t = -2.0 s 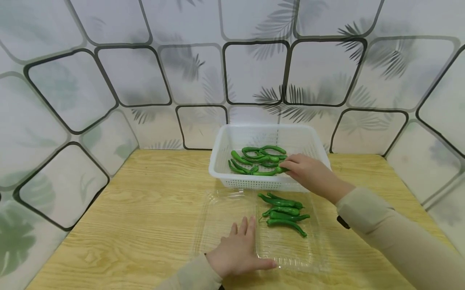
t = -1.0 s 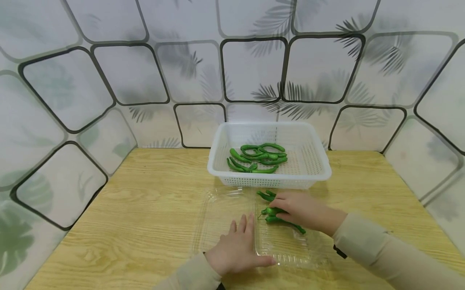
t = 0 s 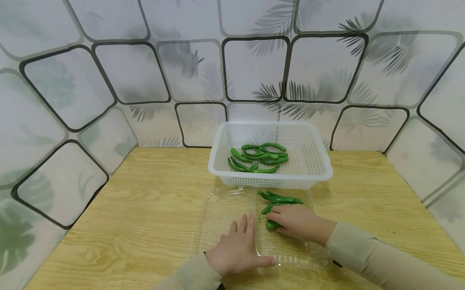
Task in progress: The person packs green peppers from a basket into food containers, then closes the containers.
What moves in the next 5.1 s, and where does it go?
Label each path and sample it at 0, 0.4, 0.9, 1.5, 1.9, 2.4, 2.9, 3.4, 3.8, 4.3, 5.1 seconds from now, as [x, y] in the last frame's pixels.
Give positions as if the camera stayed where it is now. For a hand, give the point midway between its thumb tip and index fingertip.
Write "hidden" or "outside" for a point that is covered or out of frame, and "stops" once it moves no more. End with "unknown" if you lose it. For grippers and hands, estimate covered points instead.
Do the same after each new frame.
curved green pepper: [274, 225] [274, 225] [275, 226] [283, 226] stops
right hand: [271, 226] [271, 224] [272, 226] [276, 180] [277, 170] [274, 170] [274, 173] [275, 175] [277, 175] [285, 171] [292, 169]

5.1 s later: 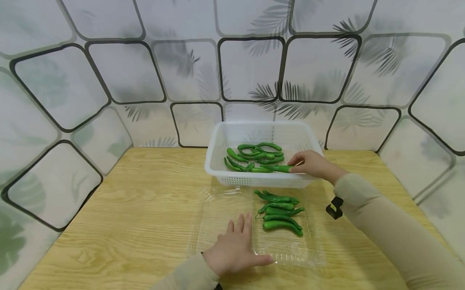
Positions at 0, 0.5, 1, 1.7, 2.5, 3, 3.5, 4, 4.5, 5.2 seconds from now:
thick green pepper: [279, 168] [280, 168] [282, 169] [284, 184] [286, 226] [284, 232] stops
right hand: [288, 168] [291, 168] [292, 169] [295, 185] [295, 228] [295, 236] [297, 233] [296, 238] [291, 188] [283, 163]

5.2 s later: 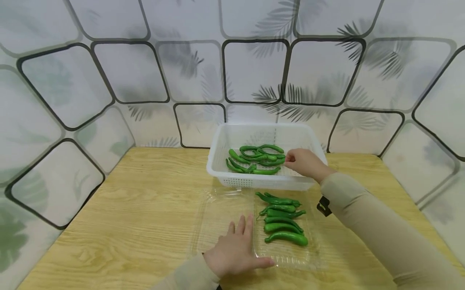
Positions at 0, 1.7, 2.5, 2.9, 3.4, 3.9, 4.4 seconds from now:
slender dark green pepper: [272, 163] hidden [278, 170] [279, 164] [281, 164] [283, 163] [286, 172]

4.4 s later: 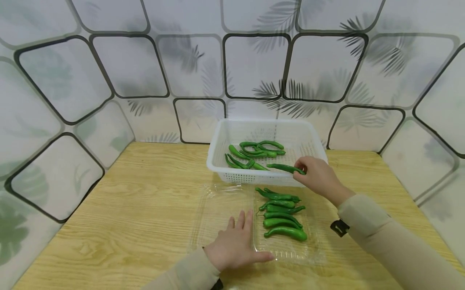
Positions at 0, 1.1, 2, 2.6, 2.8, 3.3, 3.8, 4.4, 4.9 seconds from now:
slender dark green pepper: [286, 168] [284, 210] [281, 235] stops
right hand: [294, 172] [294, 228] [294, 238] [292, 242] [290, 229] [285, 177] [276, 147] [274, 125] [272, 136]

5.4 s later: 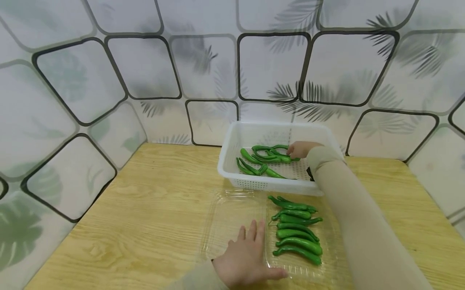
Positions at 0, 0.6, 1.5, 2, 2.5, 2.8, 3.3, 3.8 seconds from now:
long dark green pepper: [286, 157] [289, 158] [289, 140] [290, 139] [288, 150] [291, 158] [296, 168] [298, 180]
right hand: [287, 155] [292, 162] [296, 143] [298, 142] [296, 152] [299, 161] [304, 170] [304, 181]

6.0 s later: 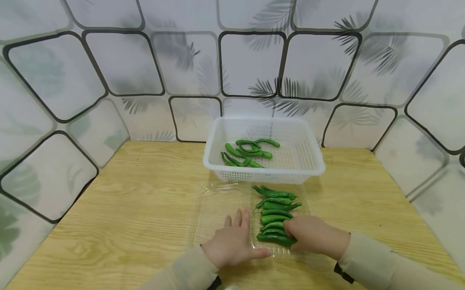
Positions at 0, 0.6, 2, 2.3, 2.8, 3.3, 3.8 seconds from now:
right hand: [293, 243] [292, 244] [276, 128] [276, 123] [275, 137] [272, 147] [273, 151]

